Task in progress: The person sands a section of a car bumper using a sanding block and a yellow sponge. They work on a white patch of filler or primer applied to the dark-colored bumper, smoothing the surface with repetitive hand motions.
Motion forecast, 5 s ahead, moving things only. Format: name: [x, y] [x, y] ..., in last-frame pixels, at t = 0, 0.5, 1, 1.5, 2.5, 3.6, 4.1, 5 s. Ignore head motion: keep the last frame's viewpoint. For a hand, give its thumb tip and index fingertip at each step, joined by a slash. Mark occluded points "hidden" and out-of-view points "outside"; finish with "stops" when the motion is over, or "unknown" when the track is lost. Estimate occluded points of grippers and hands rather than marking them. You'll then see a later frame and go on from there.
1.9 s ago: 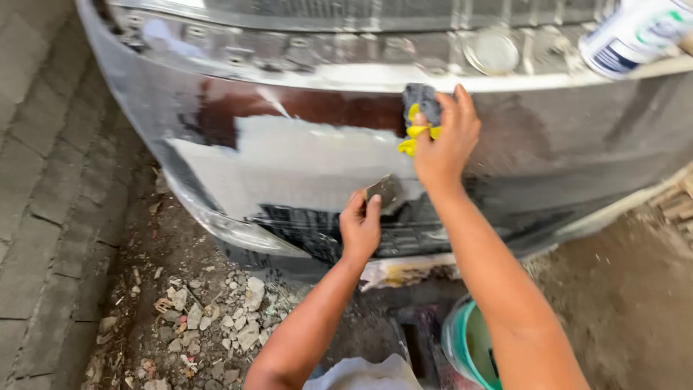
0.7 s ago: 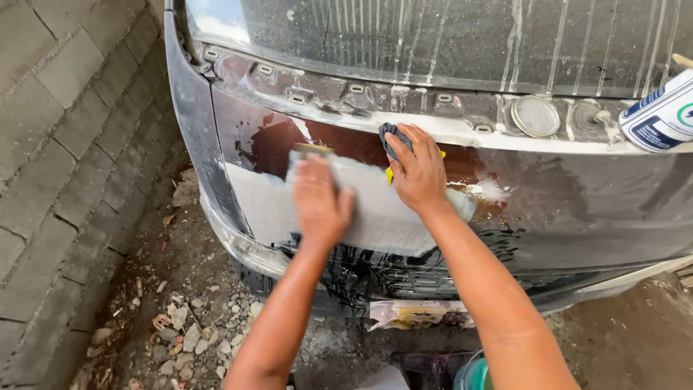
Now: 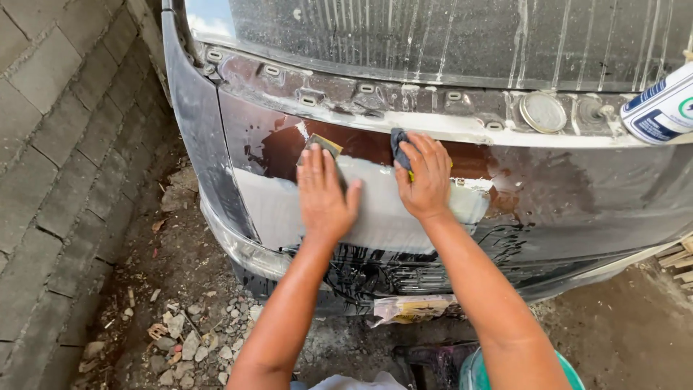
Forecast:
small sandpaper-wrapped sanding block: [321, 152] [377, 165] [380, 183] [334, 161] [361, 165] [333, 167] [302, 147] [375, 195]
yellow sponge with dark gray cloth: [405, 152] [406, 152] [413, 150] [392, 164] [407, 162] stops
left hand: [365, 185]/[333, 153] [401, 207]/[382, 168] [395, 220]/[385, 180] [364, 202]/[351, 167] [373, 205]/[372, 166] [347, 205]/[343, 169] [338, 187]/[316, 152] [376, 226]/[378, 187]
right hand: [398, 163]/[403, 143] [398, 155]/[409, 149] [406, 151]/[407, 135] [388, 170]/[385, 154] [400, 161]/[405, 148] stops

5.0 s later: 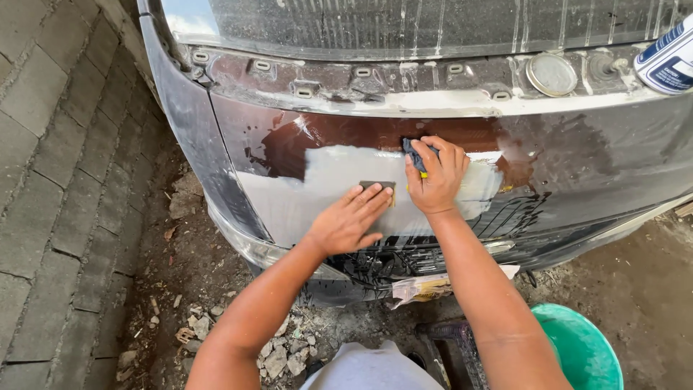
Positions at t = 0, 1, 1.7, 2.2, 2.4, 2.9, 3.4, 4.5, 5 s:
small sandpaper-wrapped sanding block: [377, 193] [349, 141] [328, 162] [284, 147] [350, 198] [352, 170] [325, 154] [354, 181] [362, 185]
yellow sponge with dark gray cloth: [417, 157] [420, 158] [422, 157] [419, 157] [419, 157] [419, 160] [416, 160] [407, 180] [405, 181]
left hand: [379, 226]/[380, 184] [382, 188]/[366, 146] [349, 199]/[340, 162] [328, 185]/[302, 151] [362, 229]/[355, 192] [369, 208]/[363, 173] [360, 189]/[340, 156] [382, 221]/[370, 184] [383, 224]/[376, 188]
right hand: [408, 157]/[414, 142] [411, 158]/[416, 143] [412, 157]/[418, 143] [411, 155]/[418, 143] [411, 155]/[418, 141] [410, 160]/[416, 146] [406, 160]/[412, 147] [398, 185]/[404, 171] [397, 186]/[401, 171]

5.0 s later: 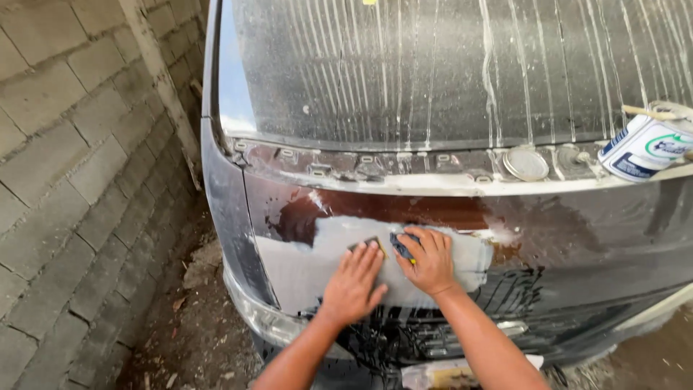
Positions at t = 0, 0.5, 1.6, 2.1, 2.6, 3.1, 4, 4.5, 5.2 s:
small sandpaper-wrapped sanding block: [366, 249] [360, 222] [385, 244] [393, 261] [393, 262] [397, 264] [402, 257] [384, 238] [368, 242]
yellow sponge with dark gray cloth: [404, 246] [410, 234] [413, 235] [412, 237] [413, 237] [416, 236] [436, 230] stops
left hand: [385, 286]/[379, 252] [386, 273]/[381, 233] [398, 272]/[384, 236] [408, 297]/[404, 260] [400, 303]/[402, 266] [403, 303]/[408, 266] [411, 295]/[412, 259] [399, 276]/[393, 239] [383, 265]/[359, 232]
right hand: [397, 251]/[400, 237] [405, 236]/[409, 222] [406, 237]/[411, 224] [407, 237]/[410, 225] [409, 237]/[412, 225] [412, 237]/[414, 225] [432, 225]/[436, 215] stops

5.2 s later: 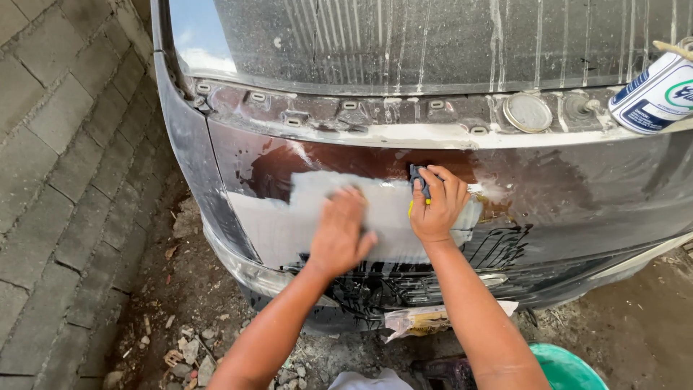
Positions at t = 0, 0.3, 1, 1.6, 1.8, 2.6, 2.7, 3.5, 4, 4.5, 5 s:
small sandpaper-wrapped sanding block: [348, 198] [283, 169] [341, 220] [270, 170] [333, 218] [339, 192] [358, 214] [375, 202] [385, 213] [385, 216] [386, 195]
yellow sponge with dark gray cloth: [420, 184] [408, 183] [399, 180] [385, 183] [386, 182] [384, 183] [386, 183] [416, 181] stops
left hand: [364, 222]/[337, 187] [332, 198]/[306, 168] [351, 255]/[349, 213] [309, 204]/[283, 170] [342, 248]/[331, 208] [362, 229]/[347, 186] [368, 249]/[365, 207] [390, 244]/[380, 201] [394, 249]/[389, 207] [394, 255]/[394, 212] [393, 237]/[394, 196]
right hand: [415, 182]/[421, 171] [402, 184]/[407, 172] [388, 177]/[398, 166] [378, 182]/[384, 170] [378, 181]/[384, 169] [377, 183]/[382, 170] [380, 186]/[383, 170] [407, 181]/[415, 168] [406, 182]/[413, 170] [406, 184]/[413, 171] [414, 185]/[419, 173]

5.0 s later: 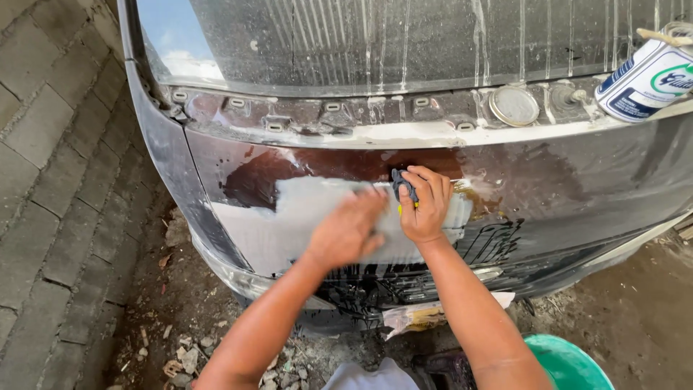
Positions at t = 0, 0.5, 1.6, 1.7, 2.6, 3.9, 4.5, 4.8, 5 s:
small sandpaper-wrapped sanding block: [372, 198] [351, 172] [359, 217] [338, 213] [317, 212] [382, 205] [299, 176] [364, 213] [273, 188]
left hand: [382, 241]/[382, 199] [376, 218]/[368, 175] [375, 259]/[371, 218] [358, 246]/[350, 210] [343, 242]/[326, 208] [395, 243]/[390, 199] [334, 198]/[300, 169] [380, 245]/[365, 203] [322, 212]/[292, 185]

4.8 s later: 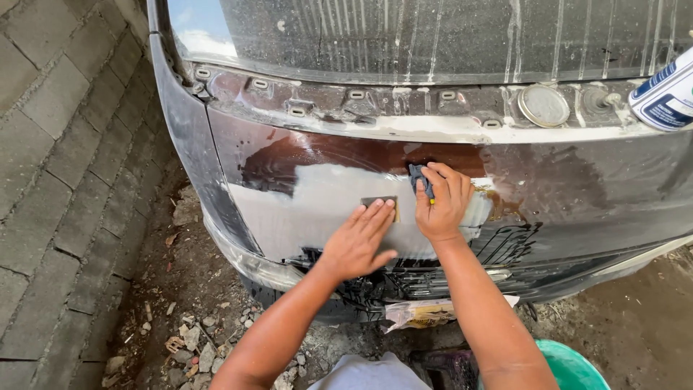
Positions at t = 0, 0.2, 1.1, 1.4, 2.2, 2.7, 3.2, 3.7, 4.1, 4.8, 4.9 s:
small sandpaper-wrapped sanding block: [379, 208] [287, 177] [329, 182] [304, 178] [345, 208] [328, 182] [312, 167] [302, 159] [316, 167] [392, 187] [396, 193]
yellow sponge with dark gray cloth: [422, 182] [421, 179] [423, 166] stops
left hand: [393, 242]/[380, 197] [336, 204]/[307, 174] [364, 213]/[333, 178] [340, 207]/[307, 176] [368, 237]/[352, 202] [359, 217]/[334, 180] [346, 192]/[315, 163] [341, 183]/[307, 155] [359, 198]/[329, 166] [407, 216]/[383, 173] [418, 241]/[408, 197]
right hand: [418, 181]/[425, 170] [414, 179]/[419, 164] [407, 161]/[421, 154] [411, 162]/[423, 155] stops

